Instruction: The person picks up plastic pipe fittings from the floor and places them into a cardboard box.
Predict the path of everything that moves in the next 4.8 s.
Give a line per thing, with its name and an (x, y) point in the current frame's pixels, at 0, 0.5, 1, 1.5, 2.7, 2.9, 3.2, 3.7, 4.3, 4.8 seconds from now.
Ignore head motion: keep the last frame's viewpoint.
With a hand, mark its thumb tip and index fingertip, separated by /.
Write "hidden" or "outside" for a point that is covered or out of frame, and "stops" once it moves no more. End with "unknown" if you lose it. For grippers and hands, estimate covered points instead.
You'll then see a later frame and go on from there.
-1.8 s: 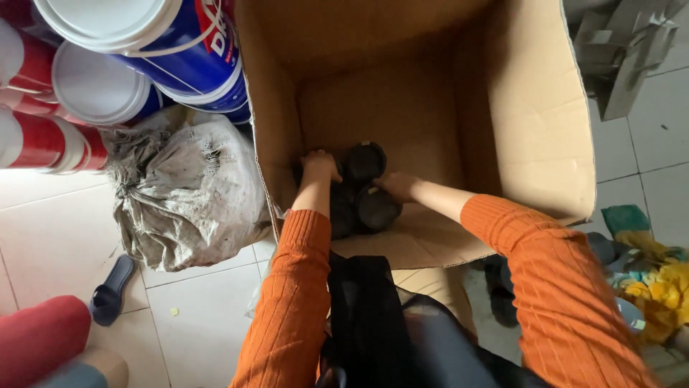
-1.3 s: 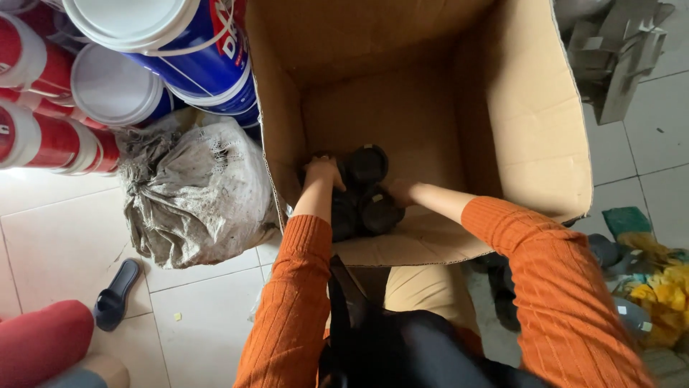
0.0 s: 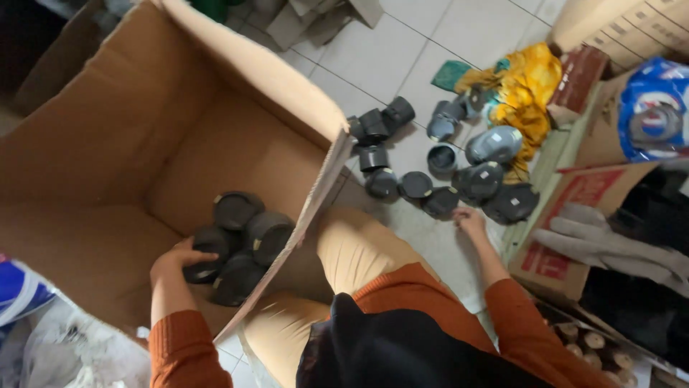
large gray pipe fitting: (494, 145) (494, 145) (492, 150) (503, 131) (215, 215) (202, 224) (220, 212) (221, 210) (215, 218) (225, 223)
left hand: (223, 256)/(192, 239) (208, 260)/(203, 243) (202, 258)/(184, 249) (212, 247)/(190, 240) (192, 223)/(196, 227) (154, 208)/(176, 221) (208, 215)/(201, 201) (211, 213)/(204, 197) (199, 217)/(199, 200) (212, 210)/(218, 206)
right hand: (456, 217)/(455, 211) (502, 172)/(510, 168) (505, 162)/(504, 167) (521, 137)/(527, 134) (222, 198)/(224, 193) (225, 200)/(224, 195) (246, 194)/(239, 188) (251, 207)/(247, 193) (203, 176)/(182, 164) (470, 231)/(470, 225)

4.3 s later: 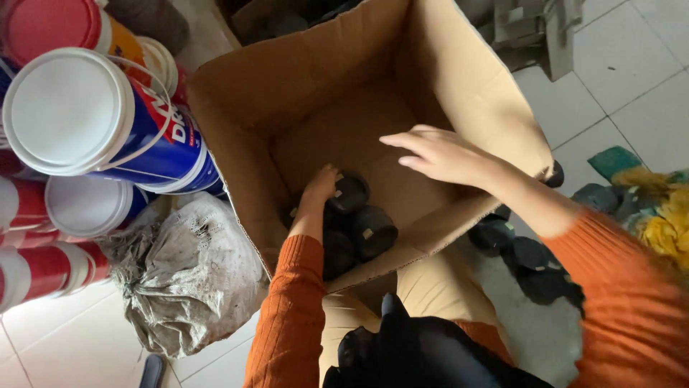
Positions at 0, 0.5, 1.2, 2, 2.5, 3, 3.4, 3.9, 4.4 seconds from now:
large gray pipe fitting: (348, 193) (350, 200) (329, 194) (348, 193) stops
large gray pipe fitting: (620, 326) (620, 326) (608, 322) (493, 246) (387, 176) (401, 210) stops
left hand: (335, 184)/(338, 169) (347, 184)/(349, 182) (320, 178)/(329, 173) (337, 175)/(348, 171) (340, 177)/(344, 177) (341, 173)/(345, 179) (340, 177)/(347, 174) (335, 180)/(345, 173) (334, 177)/(344, 171)
right hand: (407, 162)/(390, 141) (581, 331)/(580, 325) (627, 326)/(650, 321) unknown

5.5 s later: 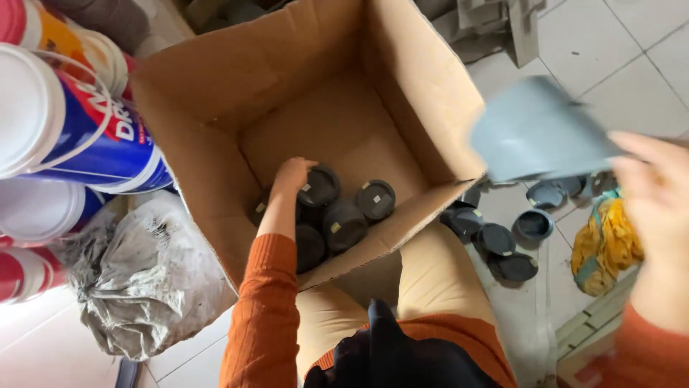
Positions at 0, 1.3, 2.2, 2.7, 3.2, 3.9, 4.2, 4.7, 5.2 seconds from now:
large gray pipe fitting: (538, 135) (377, 201) stops
small gray pipe fitting: (463, 222) (463, 222) (463, 222) (463, 222) (471, 225) (506, 254) (489, 252) (456, 221) (448, 205)
small gray pipe fitting: (464, 194) (464, 194) (464, 194) (464, 194) (464, 194) (464, 194) (464, 194) (458, 211) (493, 219)
left hand: (305, 171)/(317, 164) (308, 177)/(320, 165) (419, 193)/(435, 178) (448, 231)/(473, 200) (450, 233)/(474, 205) (500, 268)/(486, 213) (490, 242)/(488, 217) (456, 190)/(453, 194) (427, 188)/(420, 191)
right hand: (607, 154)/(613, 135) (381, 212)/(384, 198) (466, 211)/(458, 194) (478, 219)/(486, 210) (485, 225)/(487, 223) (534, 245)/(532, 242) (492, 187)/(497, 184) (450, 206)/(471, 202) (488, 221)/(524, 204)

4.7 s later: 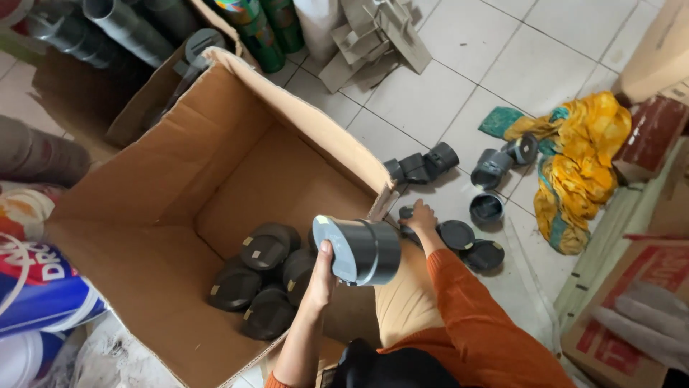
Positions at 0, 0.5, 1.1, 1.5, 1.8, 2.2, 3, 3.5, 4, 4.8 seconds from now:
small gray pipe fitting: (355, 251) (350, 236) (162, 246) (173, 247) (179, 243) (197, 225) (280, 190) (332, 191) stops
small gray pipe fitting: (410, 221) (431, 223) (242, 196) (302, 185) (327, 197) (341, 210) (350, 206) stops
left hand: (334, 227)/(351, 224) (316, 232)/(331, 229) (120, 266)/(166, 247) (136, 257)/(176, 253) (146, 250)/(180, 252) (166, 229)/(198, 234) (273, 184)/(271, 190) (292, 218)/(290, 212) (291, 220)/(291, 213) (324, 250)/(314, 228)
right hand: (398, 221)/(416, 210) (427, 226)/(453, 198) (285, 210)/(246, 159) (320, 200)/(297, 175) (331, 189)/(336, 185) (346, 210)/(345, 215) (268, 189)/(262, 184) (340, 178)/(342, 182) (323, 202)/(324, 201) (287, 179)/(302, 174)

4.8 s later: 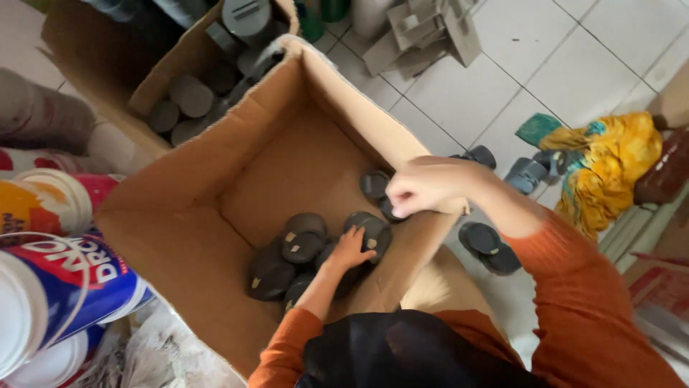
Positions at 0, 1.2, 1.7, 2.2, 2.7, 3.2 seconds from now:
small gray pipe fitting: (479, 238) (453, 264) (439, 266) (425, 267) (300, 265) (291, 254)
small gray pipe fitting: (502, 259) (502, 259) (498, 264) (538, 230) (353, 199) (352, 198)
left hand: (375, 253)/(362, 228) (498, 291)/(468, 270) (465, 288)/(452, 277) (447, 357)/(431, 310) (274, 320)/(265, 299) (249, 272)/(246, 259)
right hand: (398, 215)/(414, 211) (480, 311)/(495, 263) (513, 254)/(514, 252) (567, 236)/(569, 230) (364, 181)/(353, 180) (359, 190)/(361, 183)

